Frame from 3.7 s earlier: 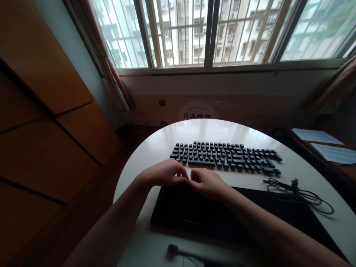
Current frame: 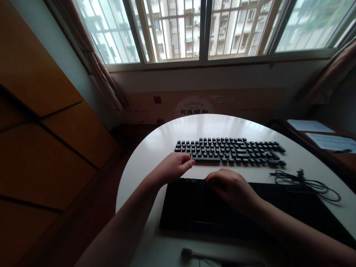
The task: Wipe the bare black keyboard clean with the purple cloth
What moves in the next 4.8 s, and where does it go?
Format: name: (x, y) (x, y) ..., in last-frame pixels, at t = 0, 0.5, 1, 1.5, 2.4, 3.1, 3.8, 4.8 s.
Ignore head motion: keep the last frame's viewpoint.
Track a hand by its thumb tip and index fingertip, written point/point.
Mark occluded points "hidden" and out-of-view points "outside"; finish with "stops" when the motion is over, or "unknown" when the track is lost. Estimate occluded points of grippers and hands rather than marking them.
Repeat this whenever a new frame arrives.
black keycap: (205, 182) (197, 183) (196, 182) (196, 182) hidden hidden hidden hidden
left hand: (195, 162)/(191, 170) (195, 175)/(192, 178) (196, 177)/(193, 181) (196, 177)/(192, 181) (200, 181)/(194, 183) (204, 178)/(195, 183) (203, 179)/(197, 182) (202, 183)/(201, 180)
right hand: (211, 184)/(208, 184) (203, 184)/(200, 186) (202, 185)/(198, 187) (202, 184)/(202, 188) (204, 182)/(199, 162) (208, 138)/(207, 138) (201, 138)/(202, 136) (196, 135)/(197, 133)

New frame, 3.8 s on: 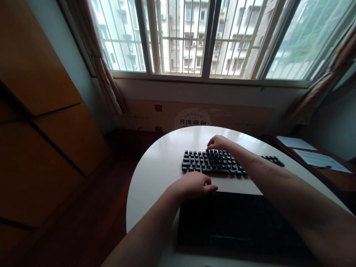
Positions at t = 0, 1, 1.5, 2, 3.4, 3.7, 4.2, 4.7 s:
black keycap: (207, 151) (205, 147) (226, 186) (222, 192) hidden hidden hidden hidden
left hand: (218, 190)/(210, 193) (218, 194)/(213, 190) (212, 191)/(211, 192) (223, 192)/(212, 194) (221, 186)/(210, 190) (221, 187)/(212, 190) (228, 194)/(218, 191) (235, 204)/(220, 195)
right hand: (208, 148)/(208, 146) (203, 145)/(204, 143) (228, 188)/(223, 186) (225, 196)/(221, 195) (226, 181)/(221, 180) (228, 181)/(222, 180) (230, 155)/(224, 156) (211, 147)/(211, 144)

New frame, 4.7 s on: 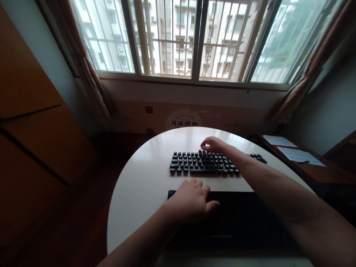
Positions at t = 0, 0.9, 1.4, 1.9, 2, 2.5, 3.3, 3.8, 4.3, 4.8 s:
black keycap: (200, 151) (199, 150) (199, 150) (198, 148) (199, 146) (221, 164) (213, 193) stops
left hand: (220, 204)/(208, 196) (225, 213)/(216, 187) (224, 214)/(216, 187) (223, 213)/(216, 187) (222, 212)/(215, 186) (219, 215)/(215, 186) (208, 197)/(211, 193) (212, 199)/(215, 194) (212, 197)/(215, 193) (214, 196)/(215, 194)

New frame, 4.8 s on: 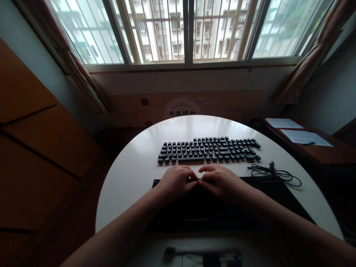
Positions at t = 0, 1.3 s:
right hand: (201, 184)/(199, 186) (207, 151)/(204, 151)

